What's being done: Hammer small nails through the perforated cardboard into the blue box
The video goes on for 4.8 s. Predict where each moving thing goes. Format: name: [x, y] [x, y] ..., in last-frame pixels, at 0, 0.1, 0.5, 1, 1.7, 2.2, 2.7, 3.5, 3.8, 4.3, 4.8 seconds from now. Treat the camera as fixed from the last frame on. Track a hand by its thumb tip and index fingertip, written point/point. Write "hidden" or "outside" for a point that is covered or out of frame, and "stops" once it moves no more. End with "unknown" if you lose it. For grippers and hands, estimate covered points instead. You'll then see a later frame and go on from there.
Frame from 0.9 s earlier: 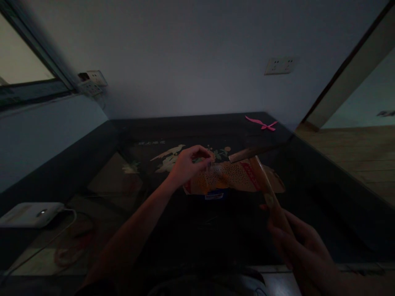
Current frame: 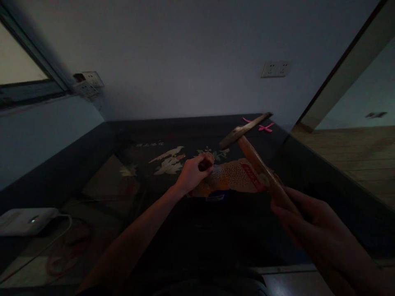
wooden-handled hammer: [258, 163] [261, 160] [252, 162] [250, 166] [247, 173] [248, 170] [248, 174] [248, 175] [251, 183] stops
right hand: [269, 205]/[262, 190] [271, 205]/[265, 189] [268, 202]/[256, 186] [268, 209]/[257, 191] [263, 210]/[254, 195] [264, 210]/[254, 195] [264, 207]/[254, 193] [265, 212]/[255, 196] [268, 217]/[258, 199] [270, 220]/[258, 201] [269, 222]/[258, 204]

